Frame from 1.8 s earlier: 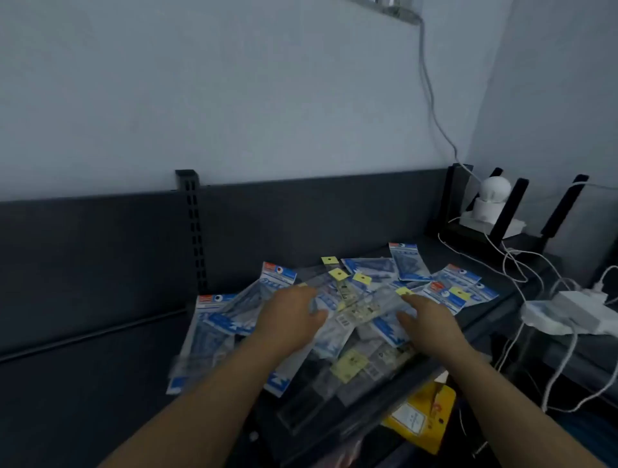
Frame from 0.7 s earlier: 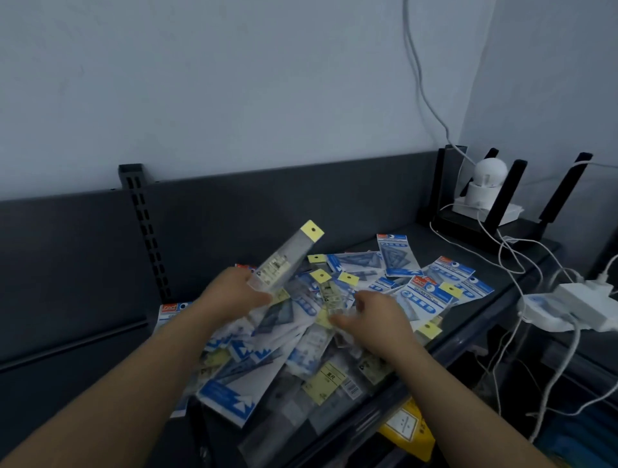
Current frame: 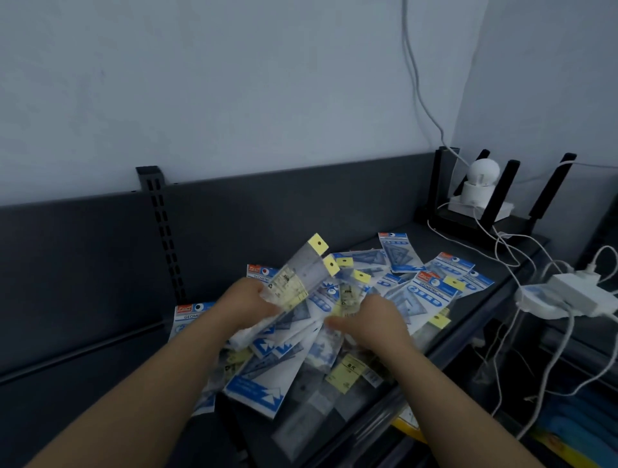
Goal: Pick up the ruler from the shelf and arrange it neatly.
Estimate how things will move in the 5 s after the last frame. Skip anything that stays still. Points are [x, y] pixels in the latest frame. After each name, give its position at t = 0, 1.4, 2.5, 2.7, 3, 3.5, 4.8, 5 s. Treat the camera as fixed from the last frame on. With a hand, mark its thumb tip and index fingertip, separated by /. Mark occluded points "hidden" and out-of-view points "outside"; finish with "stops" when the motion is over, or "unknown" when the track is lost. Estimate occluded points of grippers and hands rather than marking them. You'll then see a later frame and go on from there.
clear packaged rulers with yellow tabs: [293, 283] [237, 313] hidden hidden hidden hidden hidden hidden
clear packaged rulers with yellow tabs: [349, 299] [286, 308] hidden hidden hidden hidden hidden hidden
left hand: [281, 306]/[273, 305] [235, 336]/[238, 325] unknown
right hand: [329, 317]/[359, 322] [298, 320]/[295, 330] unknown

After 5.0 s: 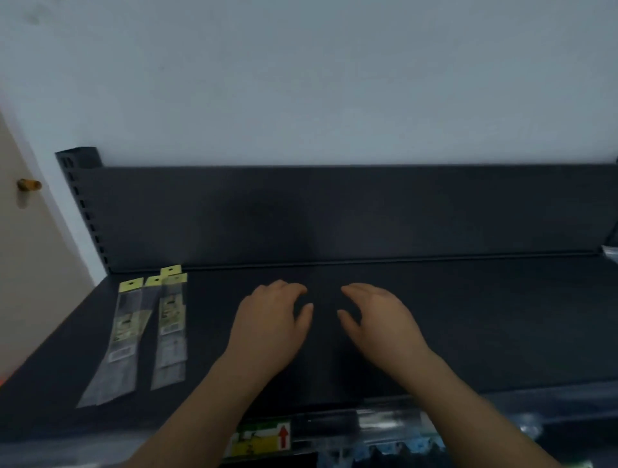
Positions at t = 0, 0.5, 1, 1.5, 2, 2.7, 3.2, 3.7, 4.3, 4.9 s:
left hand: [314, 297]/[309, 276] [558, 306]/[540, 286] outside outside outside outside outside outside outside outside
right hand: [338, 307]/[339, 288] [577, 324]/[567, 298] outside outside outside outside outside outside outside outside

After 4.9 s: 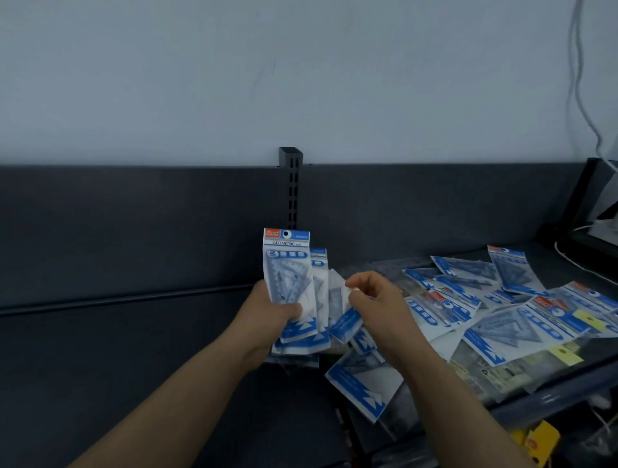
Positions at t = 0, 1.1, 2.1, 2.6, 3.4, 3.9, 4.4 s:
bunch of blue triangle ruler packs: [292, 288] [29, 366] [8, 387] stops
blue triangle ruler pack: [342, 307] [70, 385] [74, 411] stops
left hand: [299, 311]/[296, 286] outside [274, 336]/[277, 317] [424, 293]/[419, 285] [465, 290]/[448, 270] [476, 277]/[453, 259] [449, 251]/[437, 257]
right hand: [349, 294]/[343, 288] [89, 372]/[82, 371] [335, 355]/[344, 329] [479, 321]/[483, 300] [519, 313]/[523, 313] [525, 282]/[533, 277] [497, 279]/[521, 275]

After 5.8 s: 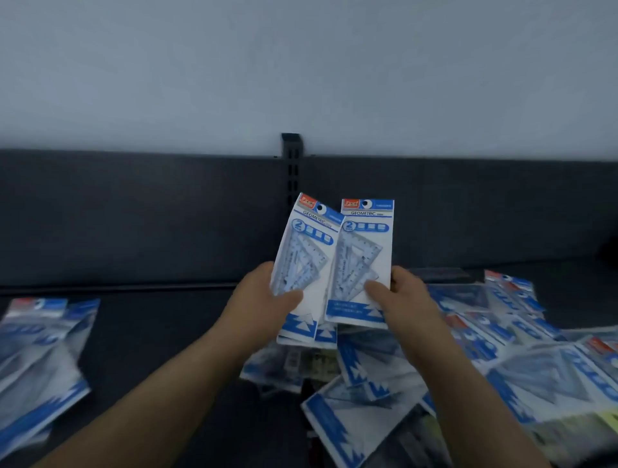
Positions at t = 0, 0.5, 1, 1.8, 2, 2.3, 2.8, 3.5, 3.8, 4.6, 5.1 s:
bunch of blue triangle ruler packs: [305, 268] [52, 345] outside [2, 376] stops
blue triangle ruler pack: [360, 262] [152, 309] [72, 333] [74, 349] stops
bunch of plain transparent rulers: hidden hidden hidden [393, 277] [393, 277] [393, 277] [438, 277] [422, 277] [394, 274] [392, 291] [394, 293]
left hand: [300, 288]/[297, 273] [36, 376]/[22, 354] outside [256, 316]/[266, 304] [348, 311]/[343, 296] [378, 302]/[364, 273] [389, 300]/[377, 287] [390, 289]/[388, 293] [383, 269]/[392, 262] [373, 303]/[374, 290] [370, 280]/[374, 285]
right hand: [366, 279]/[361, 278] [160, 328]/[149, 326] [54, 363]/[66, 342] [294, 334]/[313, 304] [395, 328]/[407, 302] [432, 325]/[448, 323] [490, 308]/[496, 302] [466, 296]/[469, 277] [454, 278]/[457, 272] [435, 309]/[430, 281] [452, 293]/[446, 289]

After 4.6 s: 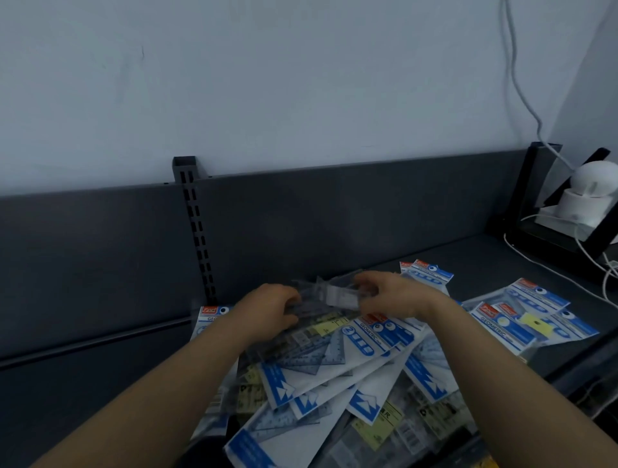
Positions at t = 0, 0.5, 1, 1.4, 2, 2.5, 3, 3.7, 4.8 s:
bunch of plain transparent rulers: [328, 295] [329, 297] [319, 288] [266, 284] [9, 375] outside hidden hidden hidden
left hand: [298, 316]/[299, 302] [291, 293]/[297, 297] [282, 287]/[288, 279] [227, 297]/[219, 289] outside unknown
right hand: [354, 309]/[349, 282] [369, 290]/[362, 287] [348, 289]/[347, 279] [294, 278]/[295, 265] [34, 356]/[30, 336] unknown

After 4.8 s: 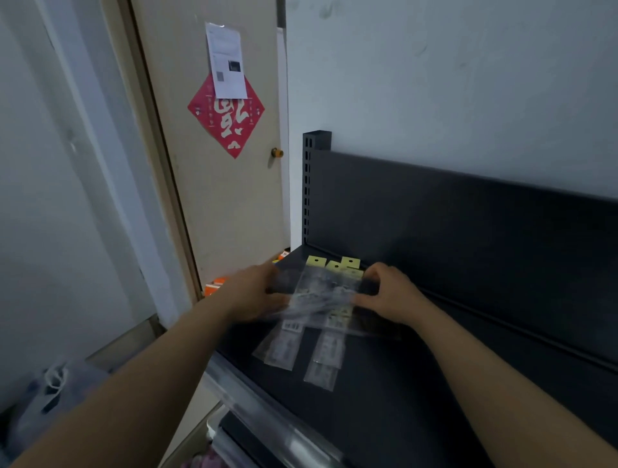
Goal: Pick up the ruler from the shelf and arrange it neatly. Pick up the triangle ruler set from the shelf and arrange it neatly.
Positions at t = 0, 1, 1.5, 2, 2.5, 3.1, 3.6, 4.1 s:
bunch of plain transparent rulers: [319, 302] [291, 316] [291, 316] hidden hidden hidden hidden hidden
left hand: [288, 297]/[281, 280] [467, 414]/[467, 377] outside unknown
right hand: [347, 299]/[362, 280] [495, 436]/[525, 375] unknown

